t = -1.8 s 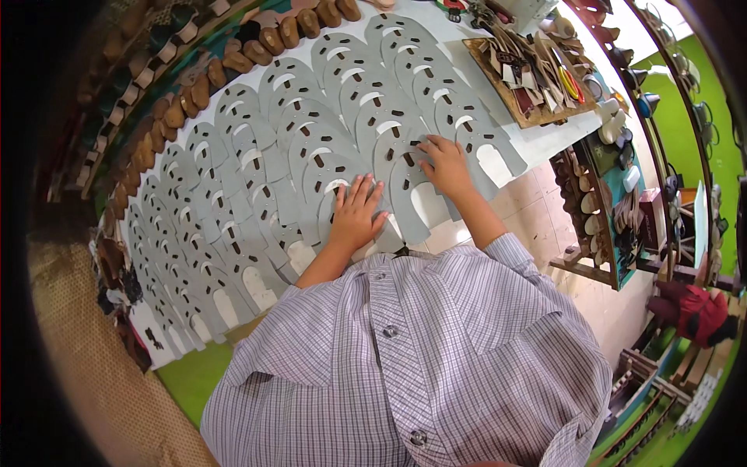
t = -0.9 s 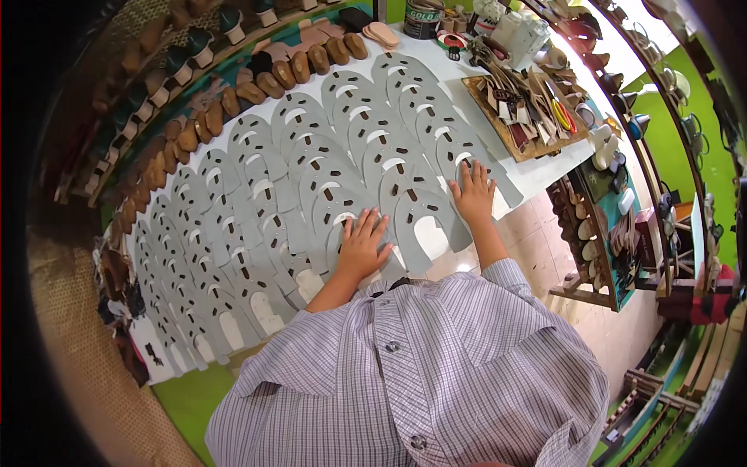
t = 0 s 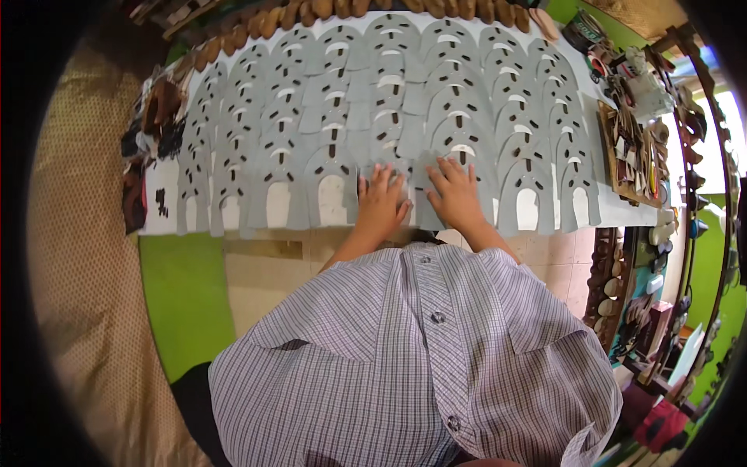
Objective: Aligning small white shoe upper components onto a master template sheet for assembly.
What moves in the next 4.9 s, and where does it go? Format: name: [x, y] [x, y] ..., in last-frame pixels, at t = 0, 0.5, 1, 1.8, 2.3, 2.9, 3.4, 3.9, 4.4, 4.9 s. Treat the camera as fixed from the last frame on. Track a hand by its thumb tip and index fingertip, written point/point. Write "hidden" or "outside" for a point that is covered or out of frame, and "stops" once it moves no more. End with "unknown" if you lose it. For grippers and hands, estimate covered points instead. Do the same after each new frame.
left hand: [406, 204]/[403, 176] [364, 217]/[358, 188] [352, 242]/[357, 215] [308, 230]/[312, 221] [303, 221]/[305, 215] [253, 213]/[252, 206] [223, 209]/[212, 190] [219, 212]/[212, 195] [221, 214]/[215, 195] [221, 219]/[216, 200]
right hand: [431, 193]/[432, 168] [389, 217]/[395, 192] [371, 228]/[380, 203] [372, 226]/[367, 217] [367, 222]/[365, 214] [303, 207]/[301, 195] [280, 195]/[278, 173] [277, 198]/[278, 174] stops

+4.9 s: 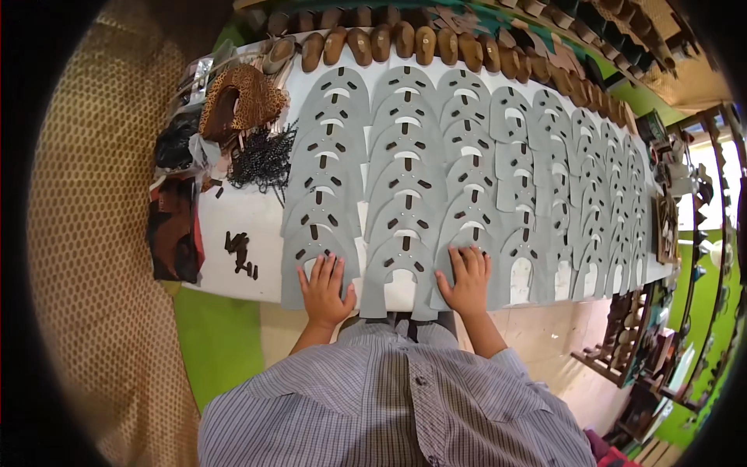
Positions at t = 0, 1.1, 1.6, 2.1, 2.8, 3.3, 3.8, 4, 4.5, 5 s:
left hand: [349, 287]/[340, 261] [354, 287]/[348, 269] [352, 279]/[344, 266] [319, 257]/[304, 234] [324, 255]/[318, 237] [322, 251]/[319, 237] [327, 257]/[321, 226] [330, 250]/[326, 220] [331, 237]/[336, 215] [326, 204]/[324, 179]
right hand: [440, 274]/[453, 249] [444, 269]/[456, 244] [445, 258]/[451, 241] [347, 268]/[339, 245] [331, 258]/[326, 235] [329, 243]/[320, 223] [337, 256]/[331, 236] [343, 239]/[340, 218] [344, 244]/[344, 223] [336, 210]/[339, 187]

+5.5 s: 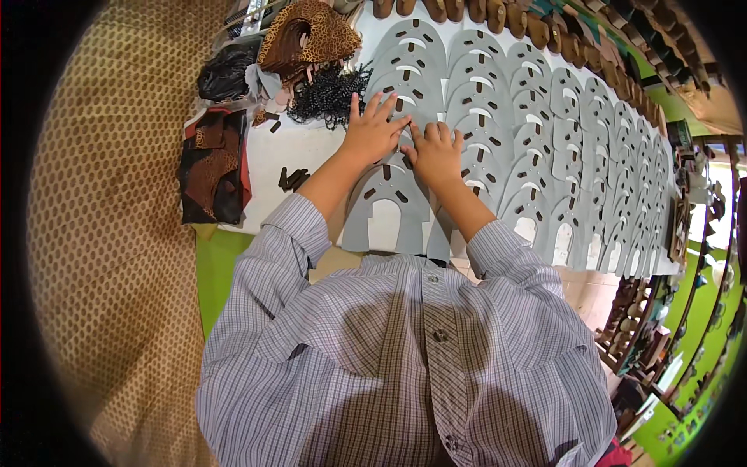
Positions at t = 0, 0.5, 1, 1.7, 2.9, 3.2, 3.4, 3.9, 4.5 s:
left hand: [399, 131]/[409, 118] [375, 147]/[373, 119] [370, 138]/[375, 120] [392, 126]/[395, 106] [400, 106]/[390, 88] [404, 86]/[392, 65] [405, 84]/[393, 63] [409, 82]/[393, 64] [412, 56]/[402, 39]
right hand: [406, 149]/[414, 125] [393, 143]/[402, 119] [381, 147]/[383, 122] [400, 131]/[401, 109] [412, 114]/[419, 97] [416, 89]/[421, 73] [415, 85]/[420, 66] [418, 83]/[423, 74] [419, 59]/[428, 42]

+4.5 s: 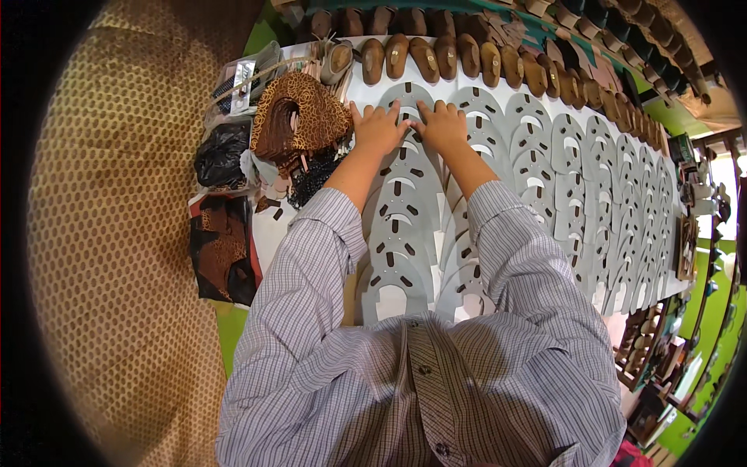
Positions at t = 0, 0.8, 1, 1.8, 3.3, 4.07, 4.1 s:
grey U-shaped shoe upper with dark tabs: [533, 160] [533, 160] [533, 160] [533, 160] [520, 157] stops
left hand: [408, 123]/[396, 101] [395, 182]/[384, 156] [383, 241]/[374, 221] [411, 289]/[410, 270] [519, 141]/[511, 140] [518, 163]/[513, 161] [517, 162]/[512, 161]
right hand: [415, 123]/[423, 102] [444, 168]/[448, 153] [467, 225]/[468, 210] [474, 293]/[481, 275] [524, 192]/[534, 170] stops

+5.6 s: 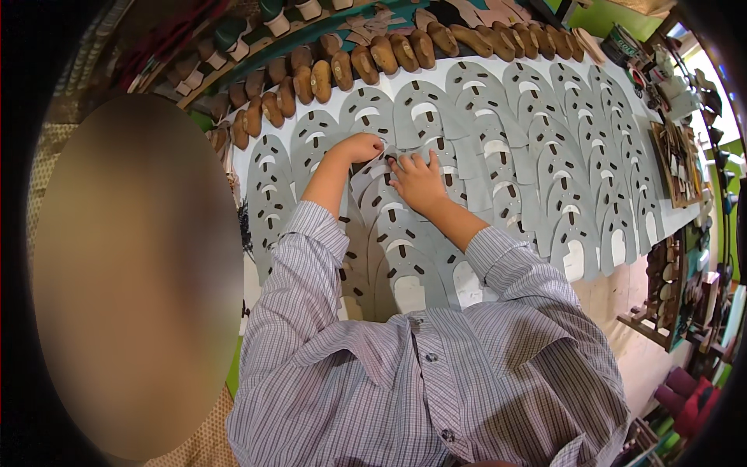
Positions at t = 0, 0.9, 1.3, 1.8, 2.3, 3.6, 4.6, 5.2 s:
left hand: [378, 153]/[380, 153] [379, 153]/[373, 151] [397, 171]/[389, 149] [406, 190]/[391, 161] unknown
right hand: [393, 183]/[392, 160] [390, 182]/[390, 160] [396, 198]/[400, 176] [407, 255]/[410, 224] [427, 285]/[429, 254] [483, 283]/[487, 275] [479, 265]/[477, 247] [478, 266]/[476, 246]

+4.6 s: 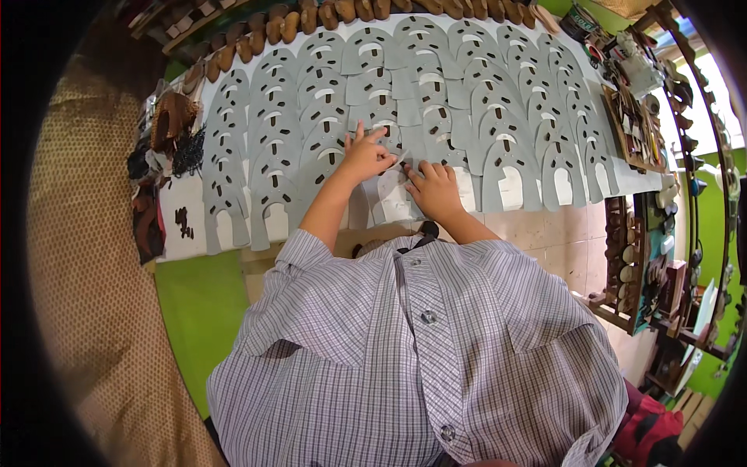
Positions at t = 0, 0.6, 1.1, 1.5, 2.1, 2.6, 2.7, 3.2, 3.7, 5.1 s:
left hand: [394, 161]/[385, 165] [389, 159]/[392, 157] [385, 149]/[380, 149] [376, 169]/[369, 158] [374, 171]/[372, 172] [375, 174]/[374, 168] [379, 179]/[377, 165] [396, 190]/[385, 167] [432, 176]/[425, 149] [440, 157]/[430, 133]
right hand: [410, 187]/[409, 168] [409, 188]/[408, 167] [409, 188]/[408, 167] [409, 188]/[408, 167] [408, 188]/[408, 167] [409, 188]/[407, 167] [408, 188]/[407, 168] [415, 194]/[417, 173] [438, 188]/[444, 168] [440, 117]/[435, 112]

